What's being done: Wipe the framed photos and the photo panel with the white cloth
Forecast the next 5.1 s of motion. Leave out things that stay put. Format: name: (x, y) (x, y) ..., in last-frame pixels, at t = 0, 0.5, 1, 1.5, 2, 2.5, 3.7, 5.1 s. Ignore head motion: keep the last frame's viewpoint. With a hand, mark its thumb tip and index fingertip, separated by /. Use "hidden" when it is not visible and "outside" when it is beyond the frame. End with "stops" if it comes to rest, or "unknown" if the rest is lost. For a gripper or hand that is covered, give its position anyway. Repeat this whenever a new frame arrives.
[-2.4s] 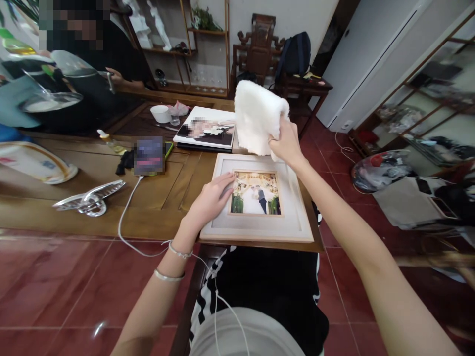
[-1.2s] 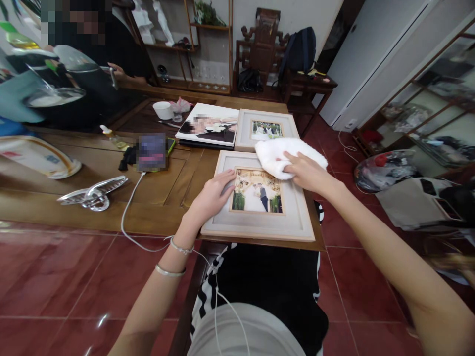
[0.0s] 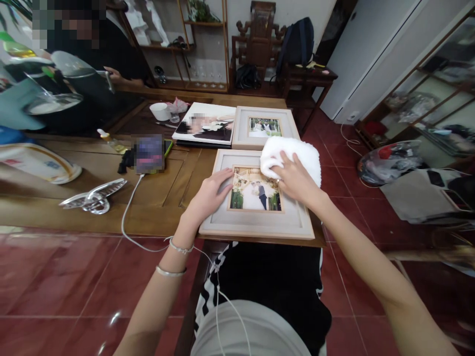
white fluffy cloth: (291, 161) (303, 227) (288, 161) (297, 223) (283, 217) (250, 224) (347, 189) (293, 213)
light wooden framed photo of a couple in a golden hall: (255, 190) (255, 190) (255, 190) (255, 190) (255, 190) (255, 190) (256, 191) (196, 129)
left hand: (233, 185)/(237, 173) (233, 184)/(236, 173) (233, 186)/(236, 173) (233, 184)/(235, 173) (229, 181)/(236, 173) (224, 180)/(226, 165) (222, 184)/(214, 171) (147, 154)/(149, 151)
right hand: (282, 177)/(268, 168) (296, 256)/(270, 245) (277, 180)/(264, 165) (295, 250)/(268, 241) (267, 241)/(249, 227) (230, 249)/(223, 242) (325, 218)/(320, 223) (290, 238)/(285, 242)

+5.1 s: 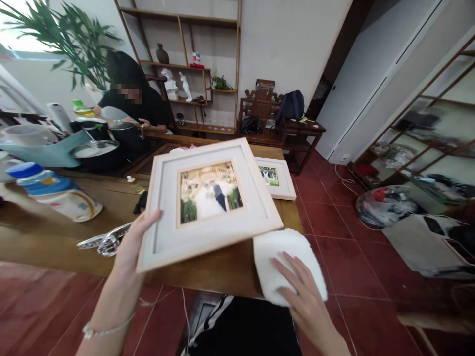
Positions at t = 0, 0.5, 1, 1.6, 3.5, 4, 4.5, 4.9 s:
white fluffy cloth: (288, 265) (281, 268) (281, 268) (281, 268) (358, 278) (405, 310) (346, 285) (316, 272)
light wooden framed photo of a couple in a golden hall: (210, 193) (264, 165) (265, 171) stops
white wedding portrait photo panel: (213, 171) (213, 171) (213, 171) (213, 171) (196, 201) (242, 253) (248, 246) (245, 241)
left hand: (169, 212)/(169, 205) (242, 166)/(241, 166) (245, 169)/(239, 172) (245, 169)/(239, 168) (171, 175)/(172, 181) (236, 211)/(231, 214) (246, 212)/(240, 214) (245, 211)/(244, 208)
right hand: (284, 297)/(279, 301) (293, 165)/(288, 173) (286, 176)/(289, 174) (288, 176)/(291, 177) (348, 296)/(383, 291) (341, 302)/(366, 285) unknown

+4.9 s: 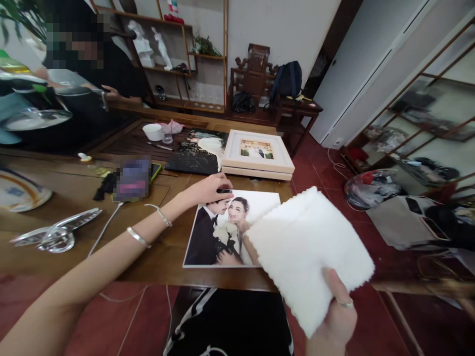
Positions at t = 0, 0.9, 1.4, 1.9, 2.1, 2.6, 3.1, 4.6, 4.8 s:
white fluffy cloth: (310, 255) (302, 259) (288, 263) (323, 212) (285, 225) (286, 219) (285, 221) (276, 208) (278, 236)
left hand: (234, 194)/(233, 190) (265, 233)/(253, 238) (274, 208)/(272, 215) (211, 226)/(209, 206) (218, 237)/(218, 213) (222, 222)/(228, 202) (223, 217)/(228, 198) (213, 224)/(219, 198) (213, 224)/(219, 198)
right hand: (331, 265)/(330, 253) (335, 286)/(329, 260) (285, 274)/(299, 252) (304, 244)/(303, 243) (289, 247)/(276, 247) (278, 238)/(277, 247) (275, 236)/(280, 248) (269, 230)/(266, 237) (273, 268)/(269, 280)

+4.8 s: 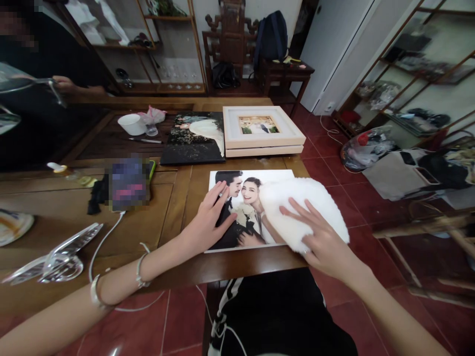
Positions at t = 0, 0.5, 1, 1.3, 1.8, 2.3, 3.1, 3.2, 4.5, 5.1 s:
white fluffy cloth: (304, 213) (285, 183) (300, 227) (297, 228) (278, 184) (282, 234) (274, 196) (278, 228) (270, 190) (275, 234)
left hand: (235, 214)/(234, 186) (232, 211)/(234, 186) (232, 210)/(234, 186) (233, 211)/(235, 186) (232, 211)/(234, 186) (232, 211)/(235, 186) (228, 206)/(231, 182) stops
right hand: (308, 245)/(306, 257) (284, 203)/(284, 209) (304, 263)/(303, 278) (306, 264)/(301, 275) (266, 206)/(268, 211) (295, 275)/(292, 289) (267, 224)/(259, 226) (273, 261)/(264, 264) (259, 212)/(255, 210) (268, 275)/(262, 274)

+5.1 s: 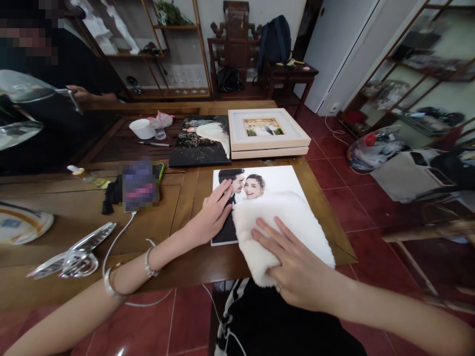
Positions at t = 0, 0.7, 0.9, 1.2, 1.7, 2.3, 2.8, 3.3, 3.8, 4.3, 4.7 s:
white fluffy cloth: (281, 235) (267, 194) (275, 233) (305, 216) (270, 207) (310, 210) (247, 173) (278, 174) (302, 187) (317, 238) (300, 191)
left hand: (231, 205)/(237, 185) (230, 203)/(235, 184) (228, 203)/(235, 184) (229, 204)/(235, 184) (226, 197)/(233, 179) (234, 206)/(243, 192) stops
right hand: (274, 276)/(268, 275) (256, 222)/(248, 222) (269, 272)/(262, 275) (304, 246)/(298, 254) (253, 235)/(243, 234) (317, 240)/(311, 249) (244, 188)/(239, 193) (279, 189)/(273, 193) (300, 206)/(295, 211) (328, 280)/(327, 298) (303, 211)/(307, 219)

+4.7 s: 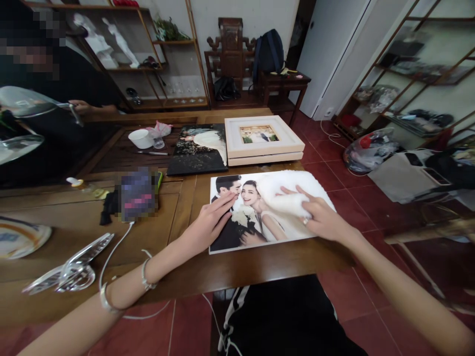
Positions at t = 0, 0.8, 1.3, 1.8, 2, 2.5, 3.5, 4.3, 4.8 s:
white fluffy cloth: (295, 196) (301, 232) (282, 199) (280, 199) (287, 239) (264, 189) (281, 188) (280, 231) (256, 182)
right hand: (299, 215)/(303, 223) (311, 270)/(305, 283) (284, 221)/(280, 228) (282, 227)/(273, 234) (296, 280)/(282, 285) (250, 206)/(248, 205) (273, 205)/(274, 208) (282, 267)/(274, 268) (245, 195)/(249, 198)

